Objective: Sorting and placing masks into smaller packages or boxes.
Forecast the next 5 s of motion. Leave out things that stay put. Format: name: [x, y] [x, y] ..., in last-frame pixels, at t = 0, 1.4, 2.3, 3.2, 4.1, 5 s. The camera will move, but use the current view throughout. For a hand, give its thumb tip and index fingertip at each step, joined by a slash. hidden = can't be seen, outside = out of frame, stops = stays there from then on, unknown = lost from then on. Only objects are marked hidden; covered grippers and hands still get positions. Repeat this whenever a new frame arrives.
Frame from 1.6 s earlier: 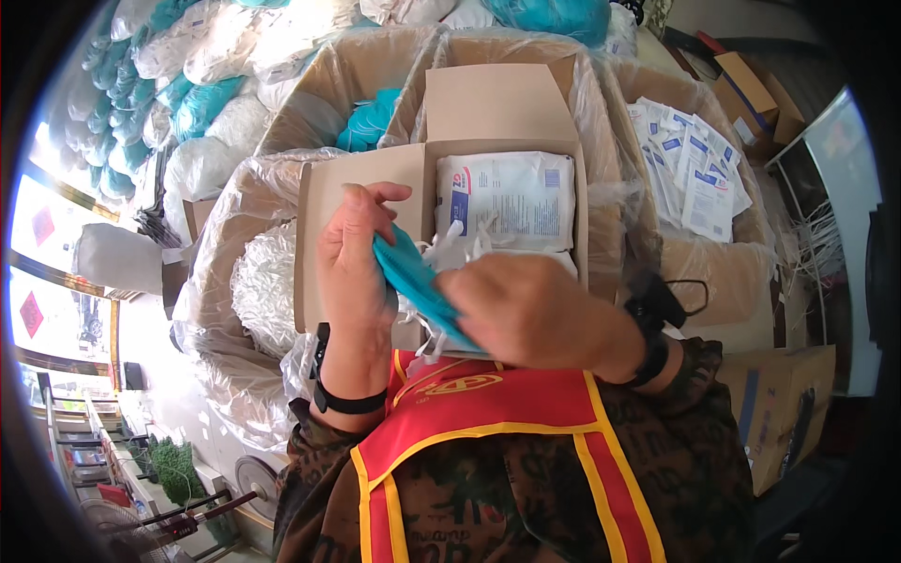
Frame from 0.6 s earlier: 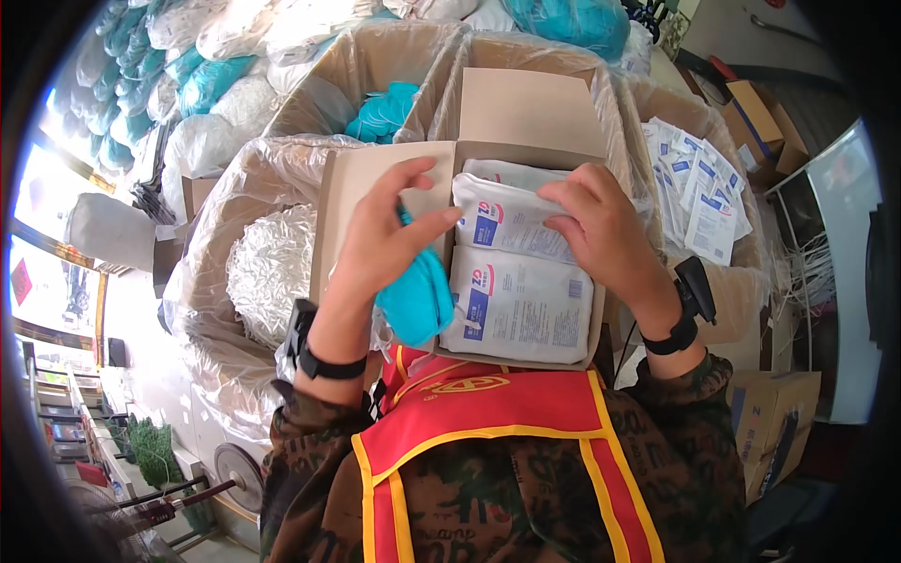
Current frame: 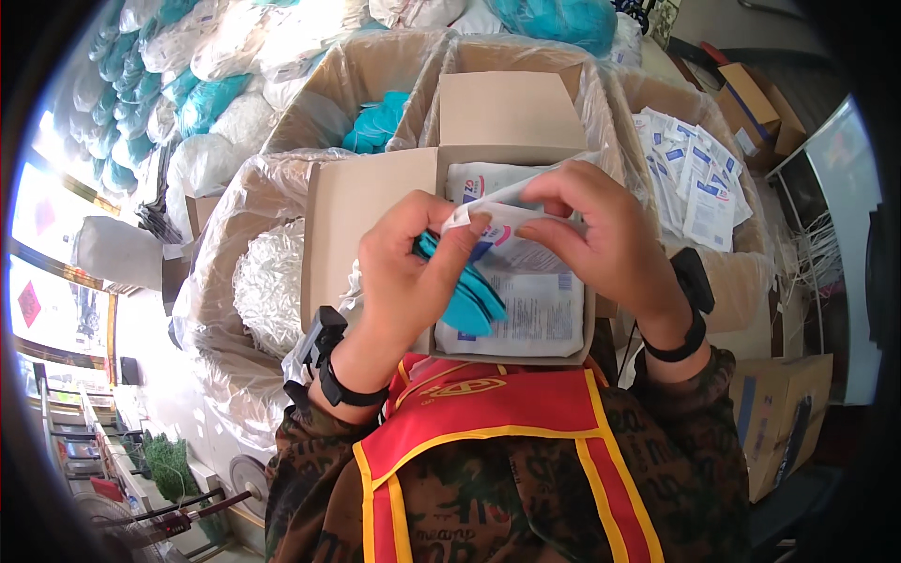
stack of teal masks: [467, 296] [457, 338] [442, 362] [432, 348] [434, 275] [434, 312]
white printed mask packet: [514, 225] [522, 301] [550, 329] [518, 277] [684, 168] [684, 168]
single teal mask: hidden hidden hidden [517, 241] [482, 160] [507, 211]
left hand: [475, 224]/[460, 226] [485, 243]/[480, 250] [482, 316]/[501, 260] [473, 280]/[482, 244] [434, 183]/[415, 156] [447, 200]/[452, 194]
right hand: [540, 231]/[537, 207] [520, 266]/[519, 256] [533, 257]/[535, 247] [576, 239]/[585, 196] [762, 199]/[762, 195] [575, 236]/[572, 212]

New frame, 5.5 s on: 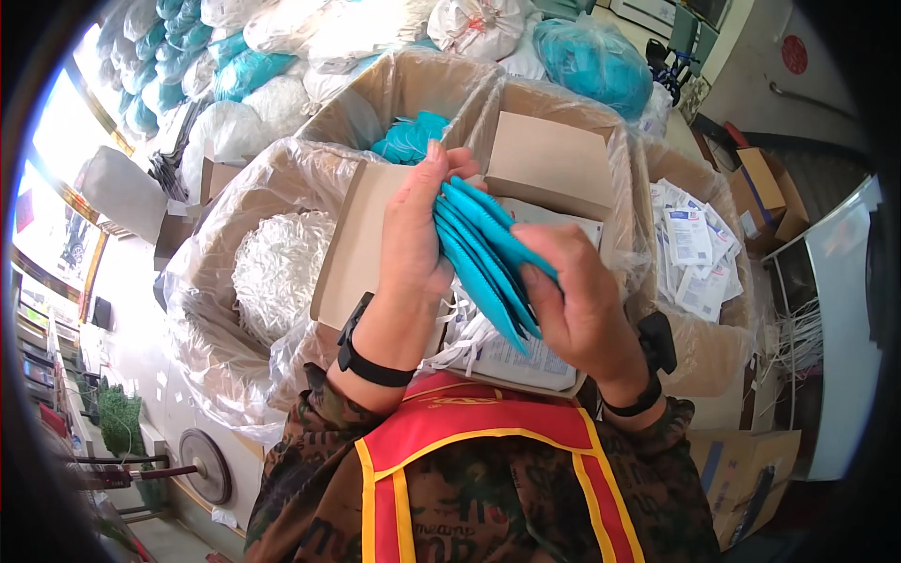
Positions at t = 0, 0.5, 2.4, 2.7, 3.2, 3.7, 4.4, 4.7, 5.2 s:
stack of teal masks: [489, 256] [497, 230] [410, 138] [378, 159] [461, 345] [518, 367] [500, 380] [478, 369] [319, 266]
left hand: [427, 150]/[461, 155] [460, 141]/[449, 161] [368, 167]/[416, 153] [337, 185]/[442, 153] [501, 317]/[517, 299] [462, 354]/[507, 337] [448, 375]/[479, 348] [447, 370]/[466, 325] [304, 270]/[302, 246]
right hand: [528, 273]/[522, 229] [523, 279]/[526, 205] [573, 288]/[564, 286] [547, 314]/[539, 323] [568, 318]/[565, 306] [572, 322]/[573, 314] [577, 366]/[591, 355] [591, 401]/[612, 390] [686, 402]/[690, 402]

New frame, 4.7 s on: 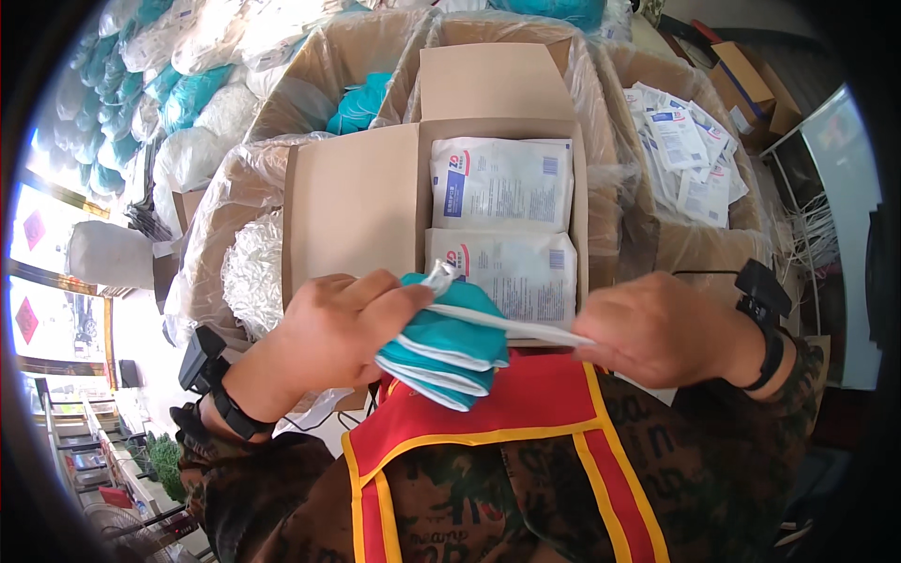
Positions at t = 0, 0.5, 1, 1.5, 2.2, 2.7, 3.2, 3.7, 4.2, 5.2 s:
stack of teal masks: [448, 342] [278, 271] [433, 312] [451, 321] [492, 354] [465, 312] [474, 307] [469, 298] [470, 313] [471, 330]
left hand: [416, 350]/[421, 298] [264, 279]/[256, 257] [393, 324]/[439, 316] [415, 323]/[456, 326] [444, 342]/[491, 353] [420, 309]/[454, 273] [426, 306]/[457, 267] [418, 301]/[445, 259] [415, 310]/[458, 298] [426, 324]/[464, 309]
right hand: [584, 357]/[608, 340] [701, 342]/[706, 339] [601, 211]/[593, 245] [511, 331]/[513, 314] [488, 279]/[474, 263] [536, 308]/[563, 297] [510, 264]/[505, 275] [527, 274]/[538, 284] [563, 303]/[561, 281] [518, 280]/[523, 282]

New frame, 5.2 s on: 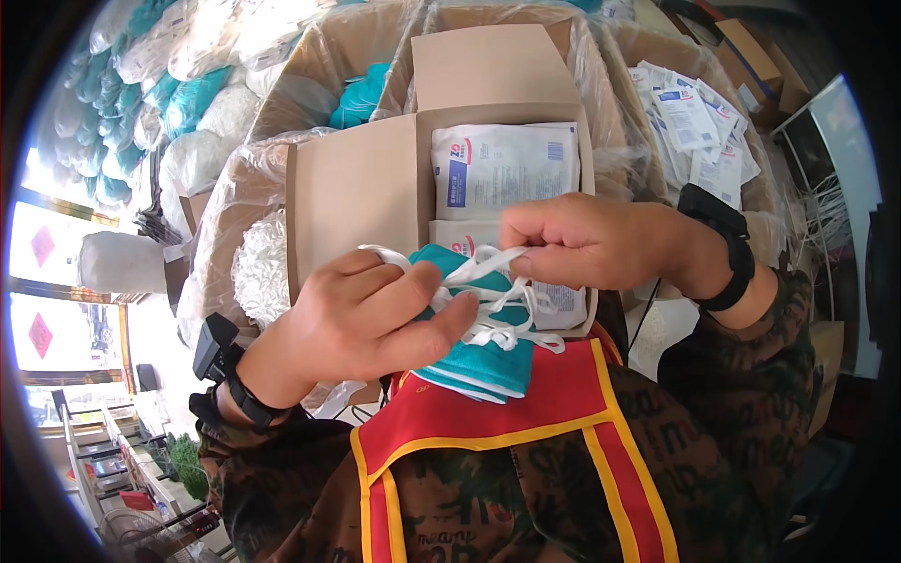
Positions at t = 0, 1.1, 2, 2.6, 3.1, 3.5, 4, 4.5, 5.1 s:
stack of teal masks: [476, 327] [369, 256] [310, 109] [311, 83] [343, 165] [443, 332] [280, 201] [386, 136] [305, 71]
left hand: [431, 321]/[468, 306] [325, 256]/[332, 222] [256, 144]/[316, 82] [259, 97]/[303, 85] [266, 177]/[304, 131] [386, 324]/[397, 283] [269, 216]/[256, 180] [274, 135]/[310, 73] [238, 88]/[309, 54]
right hand: [524, 274]/[530, 274] [681, 315]/[689, 308] [528, 139]/[505, 195] [478, 287]/[465, 294] [556, 281]/[555, 297] [610, 338]/[629, 329] [695, 259]/[691, 290] [509, 126]/[477, 194] [461, 302]/[471, 323]

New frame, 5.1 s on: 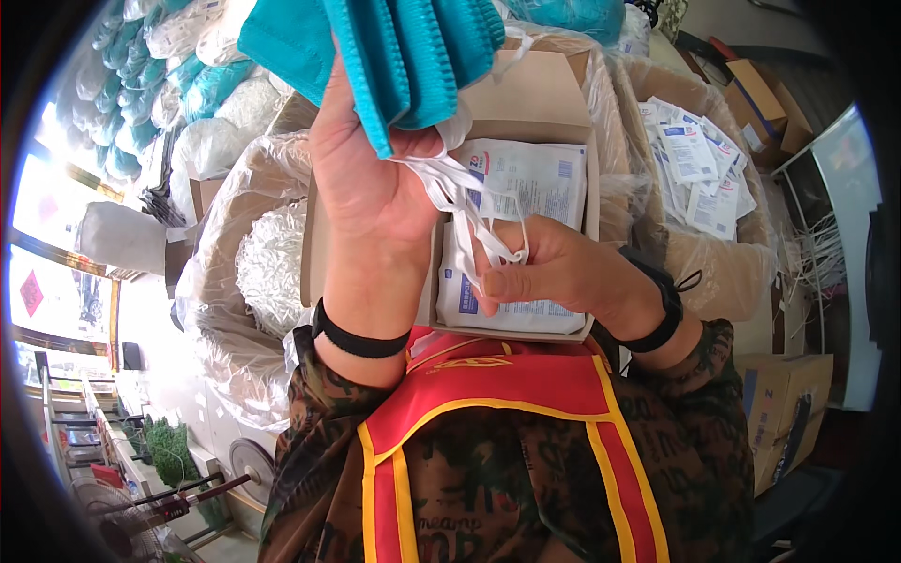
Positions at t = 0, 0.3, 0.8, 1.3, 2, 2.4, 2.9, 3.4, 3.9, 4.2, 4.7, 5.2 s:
stack of teal masks: [380, 59] [300, 69] [487, 340] [345, 235] [429, 255] [471, 250] [534, 241] [573, 170] [521, 165] [498, 182] [511, 352] [479, 171]
bunch of white elastic straps: hidden hidden hidden hidden hidden hidden hidden hidden [523, 257] [539, 242] [589, 453] [562, 210]
left hand: [317, 60]/[388, 45] [250, 82]/[306, 50] [429, 321]/[461, 274] [319, 250]/[320, 215] [412, 255]/[389, 184] [454, 249]/[446, 203] [511, 247]/[490, 158] [483, 210]/[489, 131] [466, 202]/[484, 166] [458, 222]/[456, 189] [447, 397]/[449, 381] [440, 238]/[431, 206]
right hand: [481, 278]/[484, 305] [527, 264]/[530, 297] [569, 314]/[580, 315] [654, 378]/[659, 388] [712, 341]/[705, 338] [718, 291]/[706, 283] [581, 249]/[573, 188] [597, 130]/[559, 113] [569, 221]/[537, 200] [543, 291]/[530, 277] [595, 483]/[602, 468] [550, 219]/[530, 203]

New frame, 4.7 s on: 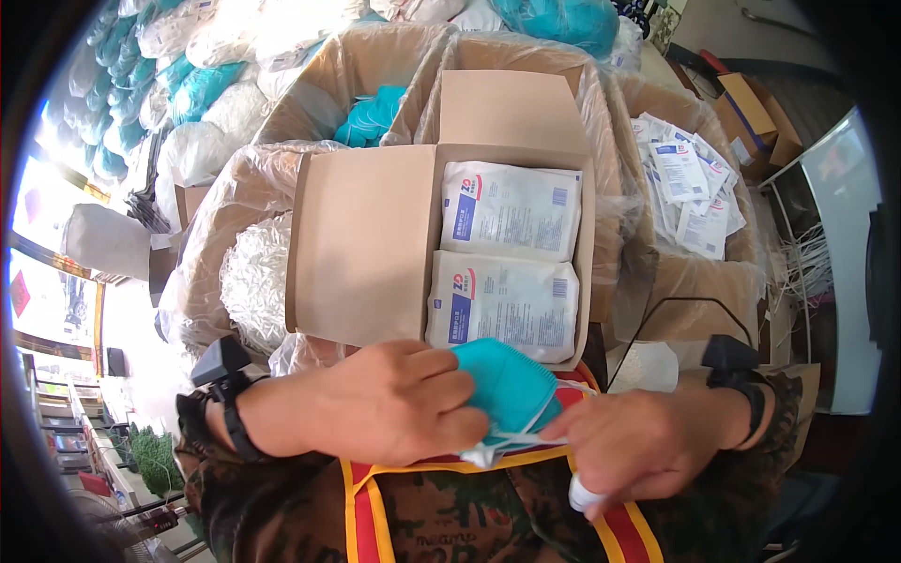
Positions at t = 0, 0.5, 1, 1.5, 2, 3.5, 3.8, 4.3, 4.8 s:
stack of teal masks: [504, 391] [472, 208] [550, 276] [350, 262] [478, 176] [532, 234] [511, 237] [492, 350] [337, 309]
bunch of white elastic straps: [584, 490] [555, 244] [502, 388] [700, 334] hidden [607, 269] [583, 288] [547, 374] [703, 405]
left hand: [442, 435]/[443, 422] [430, 277]/[422, 247] [490, 351]/[508, 304] [338, 331]/[330, 310] [438, 247]/[441, 221] [485, 245]/[500, 194] [455, 253]/[477, 236] [486, 355]/[502, 318] [320, 351]/[325, 337]
right hand: [590, 518]/[597, 503] [544, 256]/[522, 235] [516, 438]/[535, 410] [699, 352]/[678, 345] [475, 300]/[460, 285] [562, 231]/[530, 173] [560, 234]/[529, 261] [522, 396]/[519, 343] [695, 458]/[682, 419]

